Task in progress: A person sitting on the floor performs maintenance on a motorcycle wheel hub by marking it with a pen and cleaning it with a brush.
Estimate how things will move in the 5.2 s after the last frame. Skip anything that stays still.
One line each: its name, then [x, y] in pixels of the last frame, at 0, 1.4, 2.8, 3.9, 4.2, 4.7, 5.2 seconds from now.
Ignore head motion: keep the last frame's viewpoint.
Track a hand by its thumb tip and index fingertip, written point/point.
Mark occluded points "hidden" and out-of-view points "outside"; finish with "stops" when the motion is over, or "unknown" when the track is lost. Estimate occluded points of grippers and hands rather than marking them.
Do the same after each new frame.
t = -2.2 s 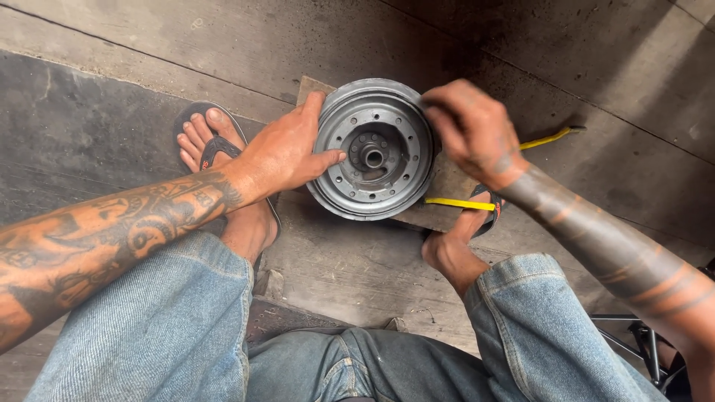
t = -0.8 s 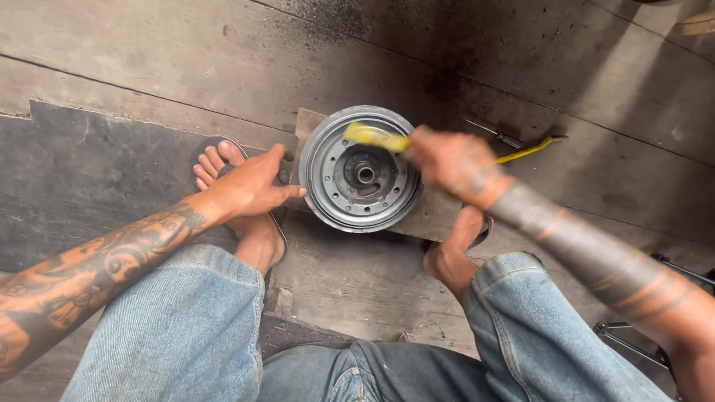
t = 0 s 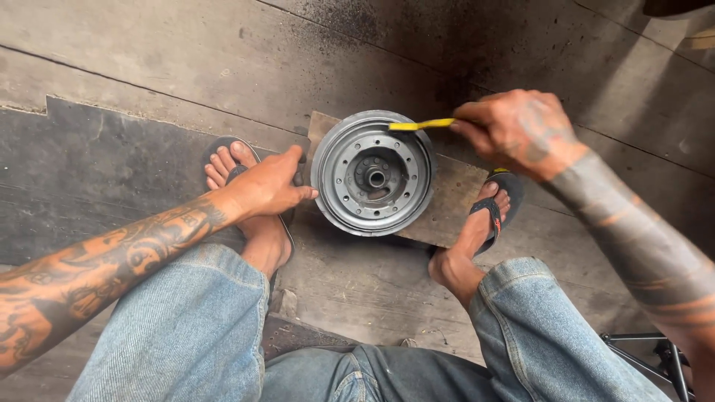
yellow-handled wire brush: [438, 123] [380, 159] [436, 193] [390, 117] [479, 163] [437, 133] [445, 258]
left hand: [313, 194]/[295, 170] [311, 194]/[296, 166] [309, 192]/[294, 166] [308, 191]/[291, 163] [306, 187]/[290, 165] [307, 190]/[288, 164] [304, 195]/[296, 137]
right hand: [455, 128]/[465, 131] [402, 181]/[390, 170] [452, 190]/[446, 190] [406, 125]/[409, 127] [493, 163]/[488, 157] [444, 149]/[443, 145] [451, 261]/[448, 262]

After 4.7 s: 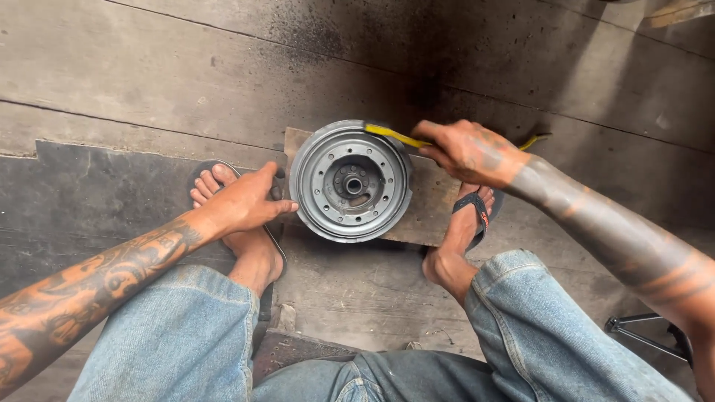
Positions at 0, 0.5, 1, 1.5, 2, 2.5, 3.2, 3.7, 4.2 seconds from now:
yellow-handled wire brush: [404, 138] [433, 259] [426, 211] [424, 201] [377, 219] [411, 87] [364, 75] [329, 169] hidden
left hand: [295, 206]/[276, 183] [292, 212]/[280, 157] [294, 209]/[289, 157] [292, 208]/[287, 163] [292, 210]/[286, 167] stops
right hand: [420, 152]/[420, 149] [443, 261]/[441, 263] [445, 203]/[455, 211] [441, 195]/[441, 202] [410, 198]/[406, 197] [441, 86]/[439, 78] [339, 110]/[358, 107] [342, 170]/[348, 174] [435, 168]/[453, 180]

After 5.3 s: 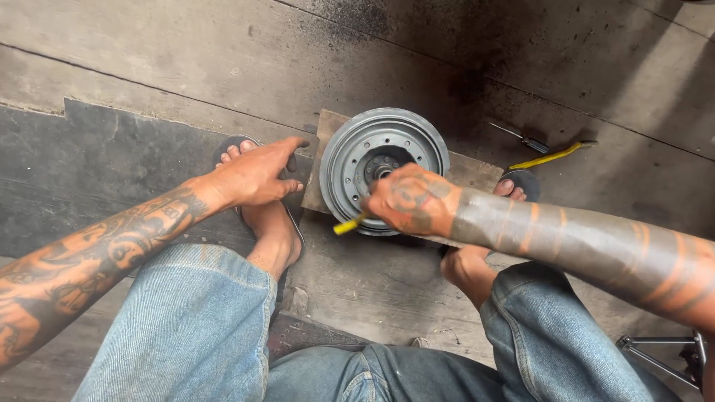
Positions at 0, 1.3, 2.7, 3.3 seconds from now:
yellow-handled wire brush: [366, 218] [366, 134] [455, 142] [469, 230]
left hand: [296, 185]/[298, 141] [297, 189]/[300, 145] [298, 188]/[299, 142] [305, 182]/[319, 127]
right hand: [370, 198]/[380, 206] [389, 136]/[392, 135] [480, 154]/[487, 158] [483, 230]/[491, 229]

